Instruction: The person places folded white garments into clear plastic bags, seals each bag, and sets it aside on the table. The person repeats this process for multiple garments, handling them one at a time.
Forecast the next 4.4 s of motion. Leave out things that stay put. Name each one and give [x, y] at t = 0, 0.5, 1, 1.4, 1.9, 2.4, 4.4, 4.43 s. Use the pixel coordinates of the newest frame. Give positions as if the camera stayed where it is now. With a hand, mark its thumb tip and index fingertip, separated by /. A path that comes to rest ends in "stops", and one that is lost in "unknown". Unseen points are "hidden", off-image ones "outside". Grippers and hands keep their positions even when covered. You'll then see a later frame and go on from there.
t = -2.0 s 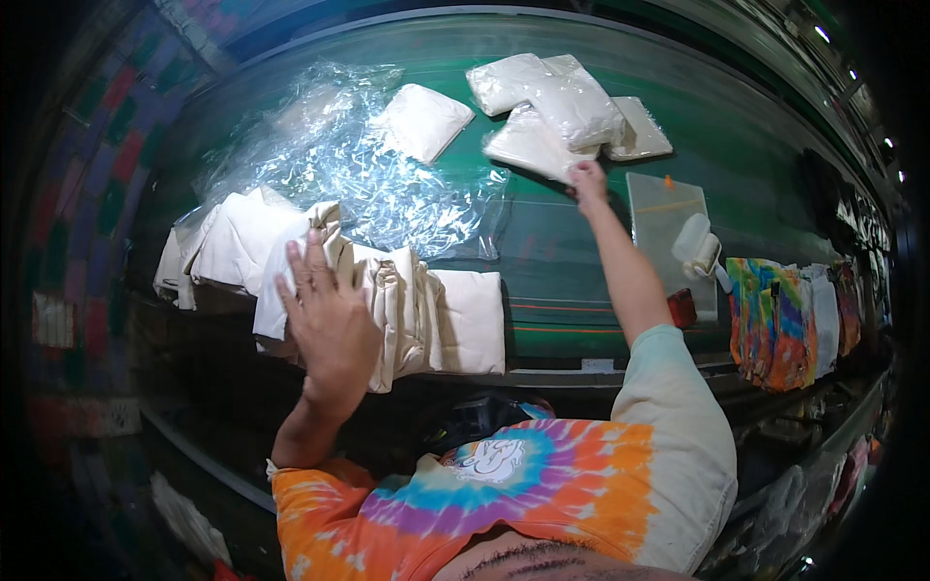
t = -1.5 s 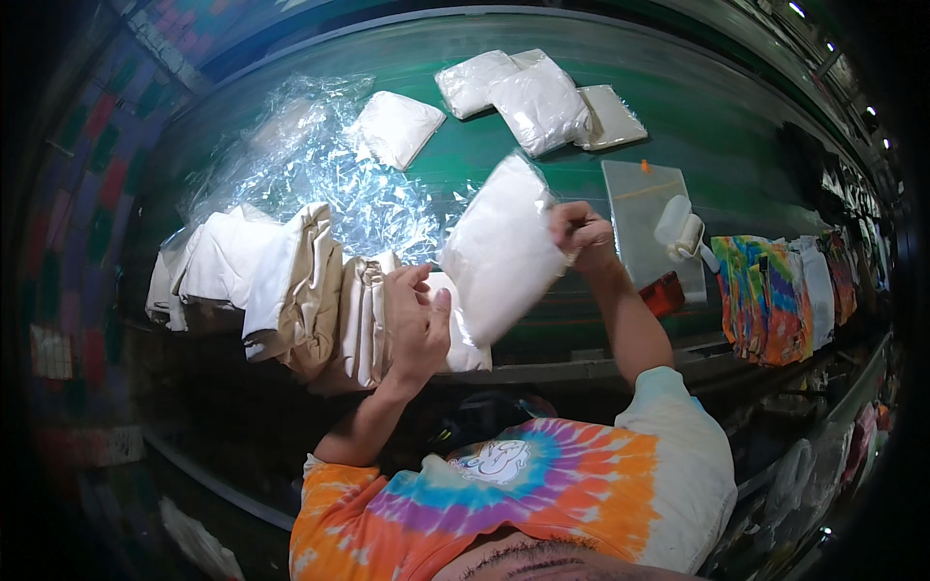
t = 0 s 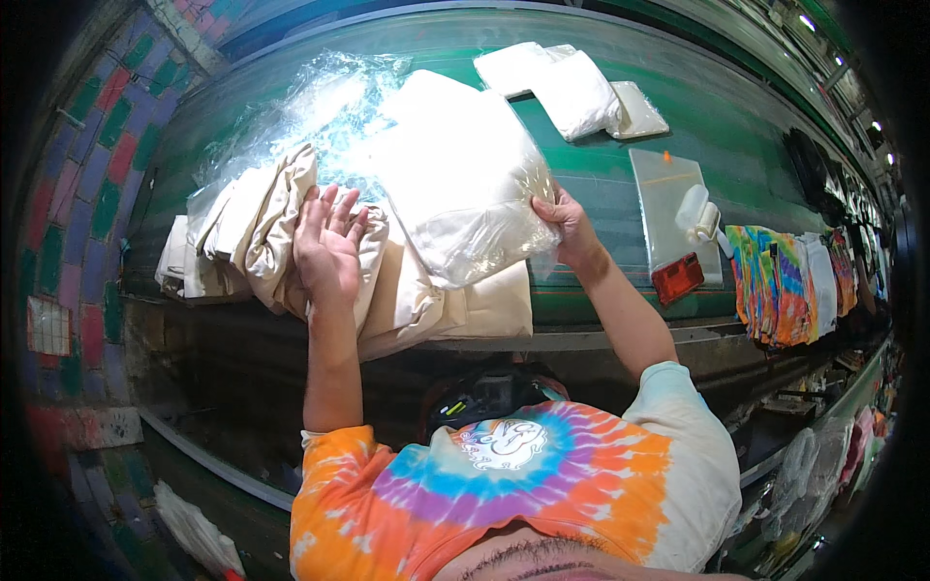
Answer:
folded white garment: [462, 182] [424, 137] [359, 247] [360, 252] [377, 271] [377, 274] [358, 288] [355, 286]
clear plastic bag: [465, 192] [431, 141] [368, 248] [369, 253] [386, 273] [384, 276] [366, 289] [363, 288]
left hand: [315, 203]/[323, 187] [311, 325]/[306, 300] [260, 235]/[259, 224] [374, 287]/[383, 231] [387, 263]/[397, 236] [390, 274]/[399, 244] [378, 273]/[369, 261] [377, 273]/[369, 261]
right hand: [533, 200]/[518, 172] [541, 144]/[508, 126] [393, 202]/[387, 173] [408, 212]/[407, 180] [434, 234]/[430, 225] [412, 256]/[420, 245] [395, 280]/[380, 245] [393, 280]/[377, 241]

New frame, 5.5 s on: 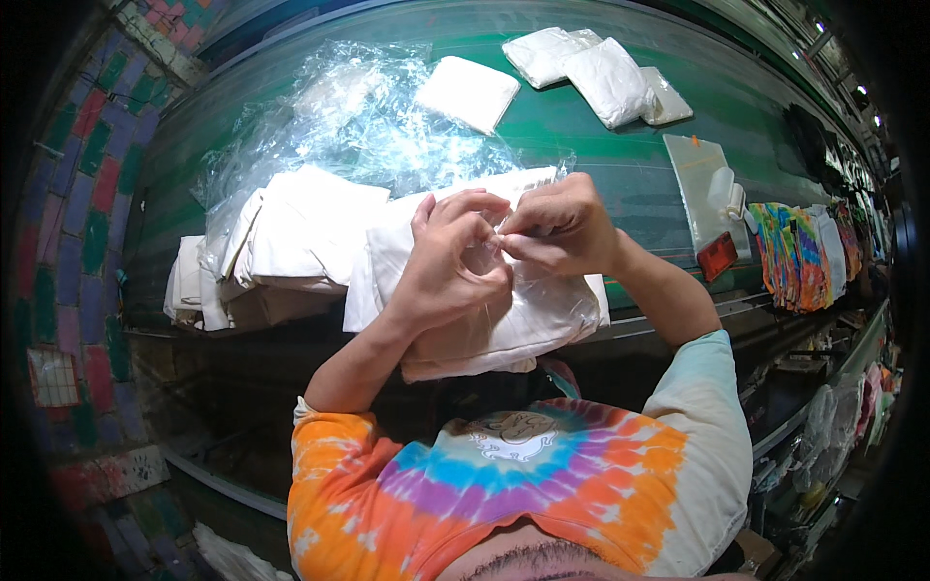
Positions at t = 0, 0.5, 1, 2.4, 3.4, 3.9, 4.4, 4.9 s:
folded white garment: [482, 290] [486, 299] [498, 306] [493, 310] [499, 282] [504, 298] [527, 303] [541, 300]
clear plastic bag: [494, 290] [496, 297] [505, 302] [499, 306] [517, 277] [525, 288] [524, 290] [514, 289]
left hand: [501, 270]/[496, 248] [497, 276]/[489, 259] [499, 285]/[493, 274] [502, 296]/[501, 262] [481, 270]/[477, 276] [513, 271]/[488, 262] [539, 247]/[541, 242] [524, 225]/[522, 227]
right hand: [507, 248]/[509, 239] [506, 252]/[512, 249] [522, 262]/[532, 258] [506, 268]/[510, 263] [624, 182]/[608, 188] [664, 217]/[654, 239] [621, 243]/[621, 252] [582, 279]/[570, 251]

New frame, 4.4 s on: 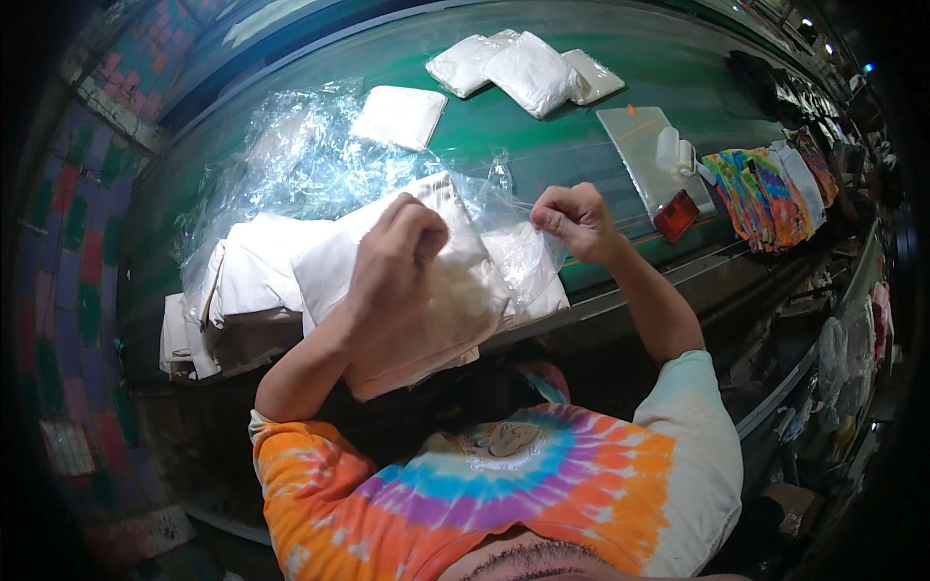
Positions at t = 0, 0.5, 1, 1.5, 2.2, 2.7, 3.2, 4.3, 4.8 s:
folded white garment: [418, 288] [426, 281] [422, 283] [411, 286] [419, 274] [529, 190] [508, 182] [380, 263] [380, 263]
clear plastic bag: [443, 283] [430, 283] [434, 279] [411, 287] [395, 274] [293, 262] [255, 193] [300, 133] hidden
left hand: [442, 239]/[440, 233] [418, 221]/[413, 223] [460, 250]/[462, 235] [332, 275]/[313, 244] [278, 271]/[287, 281] [187, 281]/[195, 264] [187, 210]/[183, 208] [366, 256]/[365, 241] [370, 270]/[371, 256]
right hand: [532, 218]/[537, 227] [506, 263]/[488, 239] [503, 221]/[502, 213] [475, 241]/[482, 251] [468, 254]/[464, 237] [602, 159]/[594, 137] [594, 151]/[583, 139] [463, 155]/[464, 160] [432, 147]/[427, 142]

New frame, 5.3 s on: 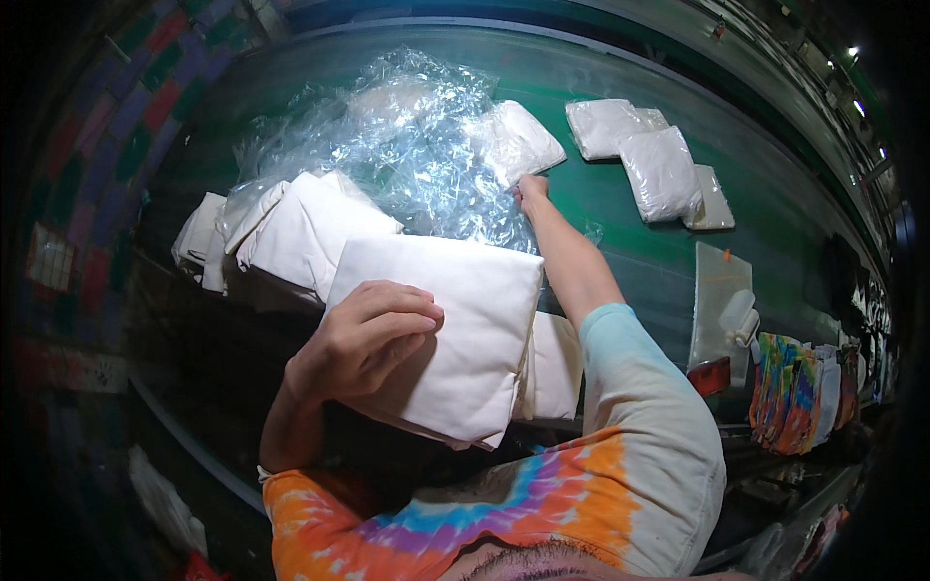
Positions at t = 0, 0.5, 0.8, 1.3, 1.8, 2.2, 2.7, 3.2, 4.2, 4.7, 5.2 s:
folded white garment in clear bag: [517, 142] [609, 145] [572, 158] [476, 288] [474, 446] [456, 378] [433, 426] [432, 499] [447, 452] [445, 432] [448, 420]
left hand: [419, 335]/[428, 326] [394, 311]/[403, 295] [369, 248]/[351, 162] [370, 261]/[395, 224] [380, 303]/[389, 234] [405, 324]/[402, 307] [424, 390]/[430, 379] [442, 401]/[498, 349] [473, 353]/[495, 310] [458, 331]/[483, 309] [462, 336]/[489, 316]
right hand: [520, 178]/[515, 179] [629, 129]/[619, 130] [701, 185]/[682, 162] [630, 226]/[595, 208] [650, 299]/[614, 274] [611, 202]/[595, 201] [465, 411]/[473, 350] [514, 381]/[510, 357] [520, 312]/[505, 294] [507, 343]/[481, 328] [498, 354]/[489, 347]

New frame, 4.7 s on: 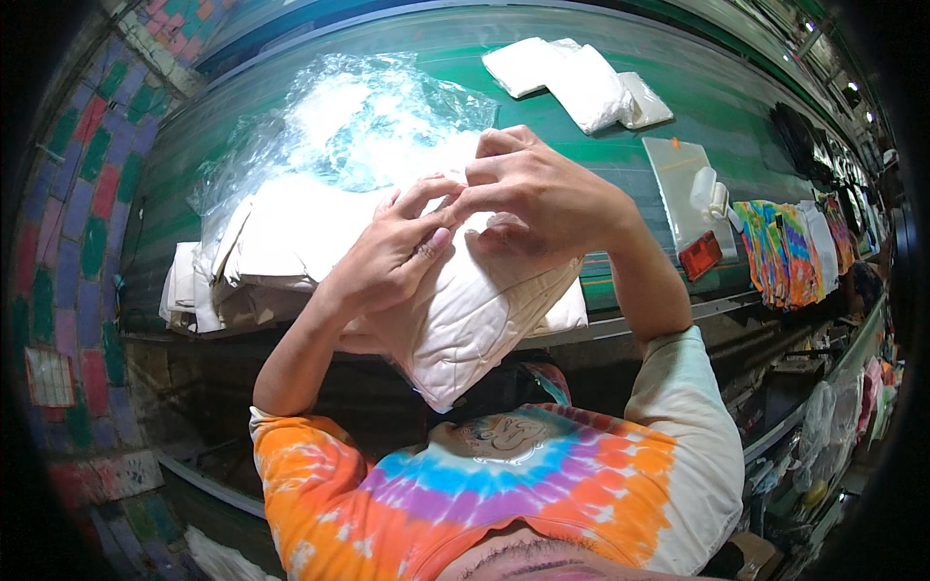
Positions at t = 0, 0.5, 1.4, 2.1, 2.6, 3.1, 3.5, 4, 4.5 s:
folded white garment in clear bag: [465, 290] [466, 286] [459, 286] [436, 277] [383, 268] [357, 255] [356, 237] stops
small strip of clear tape: hidden hidden hidden [527, 159] [495, 196] [514, 241] [494, 254] [471, 270] hidden
left hand: [447, 237]/[464, 217] [452, 241]/[471, 222] [442, 240]/[469, 212] [478, 316]/[494, 241] [464, 246]/[435, 228] [452, 249]/[432, 245] [459, 275]/[436, 271] [461, 287]/[438, 282] [455, 257]/[461, 222]
right hand: [494, 233]/[466, 221] [489, 242]/[479, 233] [479, 255]/[470, 245] [595, 160]/[569, 149] [552, 204]/[527, 192] [553, 239]/[522, 234] [574, 185]/[533, 209] [494, 265]/[490, 271] [501, 276]/[502, 270]

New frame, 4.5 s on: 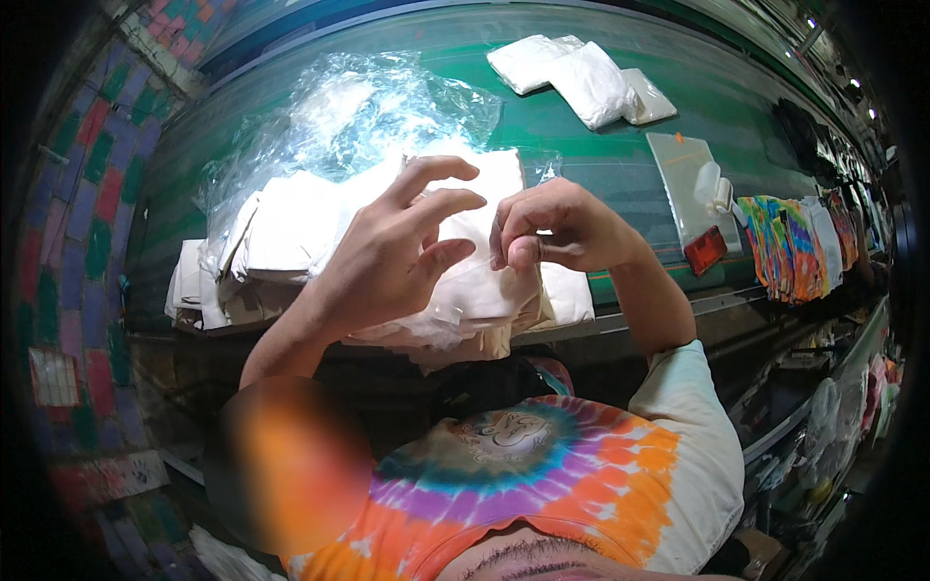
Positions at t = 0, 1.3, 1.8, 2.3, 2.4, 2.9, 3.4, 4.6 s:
small strip of clear tape: hidden hidden hidden hidden [497, 250] [522, 201] [540, 164] [618, 276]
left hand: [463, 247]/[469, 211] [458, 210]/[452, 211] [457, 277]/[447, 255] [478, 272]/[474, 265] [477, 267]/[473, 258] [476, 254]/[474, 247] [465, 278]/[461, 273] [468, 312]/[493, 271]
right hand: [508, 265]/[510, 260] [515, 251]/[517, 269] [528, 240]/[521, 253] [519, 258]/[522, 249] [514, 257]/[523, 243] [535, 219]/[540, 211] [566, 175]/[578, 173] [621, 252]/[609, 258]

